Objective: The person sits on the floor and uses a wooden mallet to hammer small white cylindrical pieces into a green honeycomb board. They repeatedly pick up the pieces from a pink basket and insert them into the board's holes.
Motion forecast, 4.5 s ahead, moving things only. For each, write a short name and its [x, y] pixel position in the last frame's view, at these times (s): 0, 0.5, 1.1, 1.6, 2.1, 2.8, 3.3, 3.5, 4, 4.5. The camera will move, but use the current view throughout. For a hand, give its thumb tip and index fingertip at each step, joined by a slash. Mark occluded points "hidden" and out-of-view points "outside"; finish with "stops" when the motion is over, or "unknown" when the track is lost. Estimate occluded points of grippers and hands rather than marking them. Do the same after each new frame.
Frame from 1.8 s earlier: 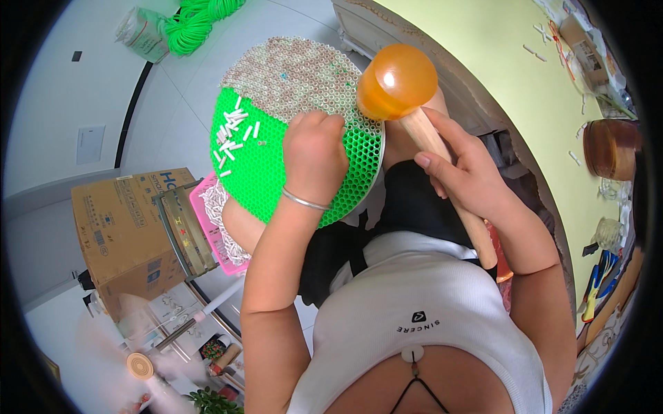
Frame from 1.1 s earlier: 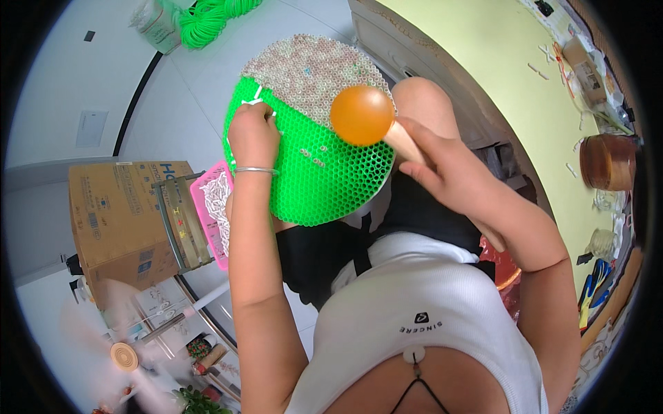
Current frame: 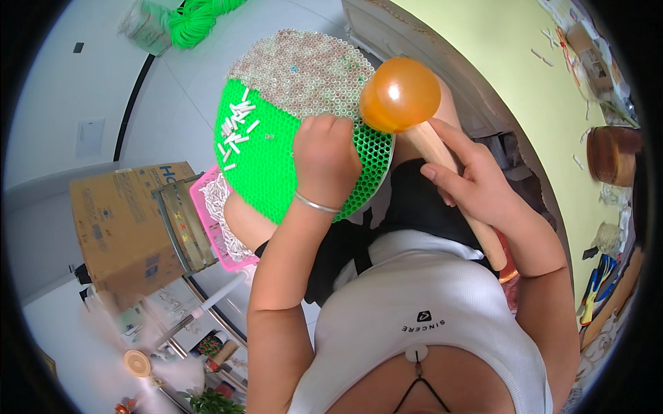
wooden mallet with amber head: [416, 127] [404, 138] [407, 117] [390, 125] [396, 119] [397, 122] [363, 125] [393, 121] [390, 120] [325, 133]
left hand: [346, 130]/[349, 127] [259, 124]/[253, 115] [328, 129]/[324, 122] [314, 123]/[308, 114] [273, 112]/[269, 104] [334, 130]/[331, 124] [247, 104]/[244, 101] [256, 105]/[251, 99] [312, 129]/[309, 123] [249, 96]/[244, 92]
right hand: [426, 171]/[416, 124] [404, 177]/[393, 116] [417, 164]/[409, 119] [405, 173]/[394, 118] [405, 165]/[399, 119] [405, 166]/[398, 123] [384, 168]/[372, 122] [402, 165]/[396, 125] [400, 165]/[391, 124] [349, 166]/[332, 125]

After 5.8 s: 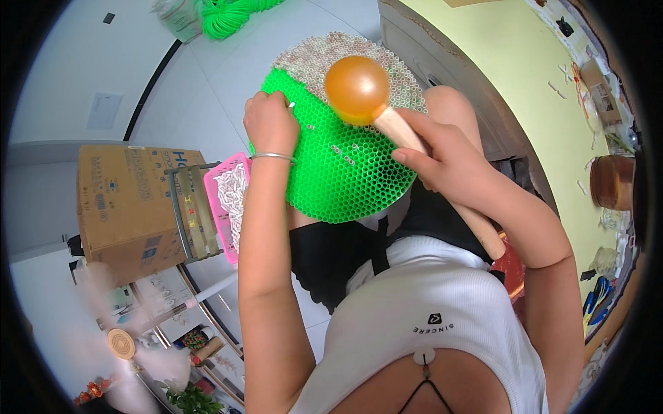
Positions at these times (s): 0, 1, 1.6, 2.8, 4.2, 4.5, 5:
wooden mallet with amber head: [382, 116] [388, 120] [417, 128] [406, 122] [415, 126] [433, 124] [424, 128]
left hand: [287, 104]/[283, 101] [300, 128]/[302, 115] [279, 116]/[275, 109] [336, 118]/[334, 116] [284, 129]/[284, 123] [330, 129]/[328, 123] [368, 135]/[364, 130]
right hand: [398, 154]/[390, 118] [397, 165]/[390, 124] [420, 164]/[416, 134] [417, 166]/[412, 127] [421, 163]/[418, 135] [436, 162]/[430, 134] [429, 168]/[425, 136]

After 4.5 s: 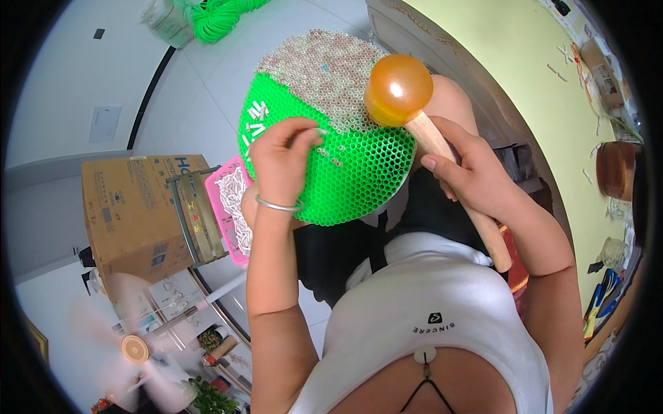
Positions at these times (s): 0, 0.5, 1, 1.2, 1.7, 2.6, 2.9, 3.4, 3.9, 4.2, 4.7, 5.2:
wooden mallet with amber head: [416, 120] [407, 125] [388, 126] [408, 125] [405, 126] [399, 123] [399, 128] [392, 132] [385, 126] [399, 126] [397, 127] [369, 140]
left hand: [313, 134]/[310, 128] [353, 135]/[348, 131] [260, 142]/[253, 138] [308, 138]/[304, 131] [346, 136]/[350, 130] [324, 139]/[321, 135] [339, 137]/[336, 132] [344, 135]/[341, 130] [256, 149]/[252, 144] [322, 135]/[316, 132] [335, 138]/[334, 131] [265, 133]/[263, 127]
right hand: [422, 160]/[416, 130] [415, 168]/[410, 133] [404, 167]/[398, 131] [415, 166]/[411, 134] [414, 167]/[410, 132] [407, 164]/[404, 132] [409, 167]/[403, 134] [406, 173]/[397, 132] [399, 167]/[396, 135] [411, 166]/[403, 132] [408, 170]/[401, 133] [386, 181]/[380, 145]

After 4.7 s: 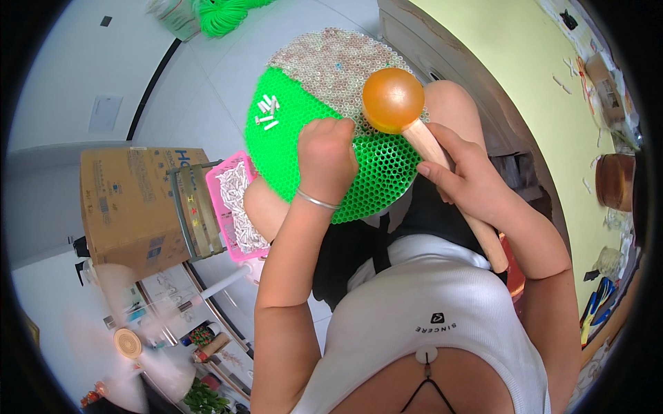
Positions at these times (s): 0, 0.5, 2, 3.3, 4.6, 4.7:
wooden mallet with amber head: [412, 127] [385, 137] [407, 119] [397, 106] [384, 95] [388, 96]
small white cylindrical piece: hidden hidden [327, 127] [337, 124] [339, 131] [340, 131]
left hand: [349, 134]/[348, 126] [277, 125]/[275, 119] [319, 121]/[318, 115] [305, 110]/[304, 104] [333, 135]/[331, 129] [334, 134]/[333, 128]
right hand: [421, 169]/[415, 133] [399, 179]/[395, 143] [413, 159]/[410, 133] [401, 150]/[400, 119] [392, 135]/[394, 112] [394, 138]/[396, 115]

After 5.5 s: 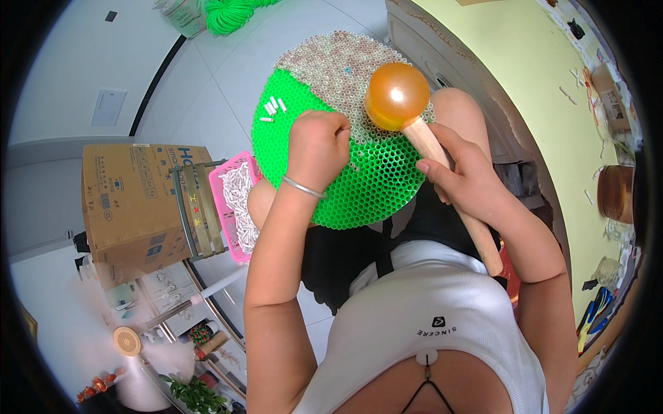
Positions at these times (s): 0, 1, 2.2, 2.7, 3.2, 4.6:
small white cylindrical piece: [266, 119] [320, 116] hidden hidden hidden hidden
small white cylindrical piece: hidden hidden [291, 102] [340, 120] hidden hidden
left hand: [347, 132]/[346, 127] [317, 124]/[314, 115] [290, 104]/[284, 99] [338, 120]/[335, 116] [342, 117]/[341, 114] [337, 140]/[338, 127]
right hand: [418, 164]/[416, 137] [417, 166]/[414, 144] [413, 163]/[410, 138] [415, 164]/[412, 139] [406, 162]/[405, 137] [405, 154]/[404, 128]

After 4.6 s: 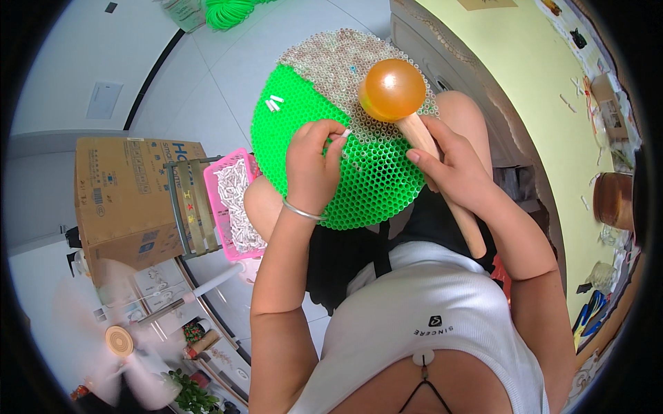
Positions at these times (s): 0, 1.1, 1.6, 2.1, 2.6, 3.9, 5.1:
wooden mallet with amber head: [409, 121] [394, 135] [418, 135] [413, 136] [385, 129] [387, 123] [366, 129]
left hand: [340, 139]/[342, 126] [268, 110]/[267, 101] [324, 125]/[323, 121] [352, 137]/[350, 130] [279, 112]/[276, 106] [270, 107]/[264, 101] [295, 150]/[284, 137]
right hand: [410, 156]/[408, 129] [405, 176]/[402, 145] [422, 172]/[418, 149] [416, 175]/[412, 150] [396, 170]/[396, 144] [398, 161]/[401, 140] [383, 169]/[383, 142]

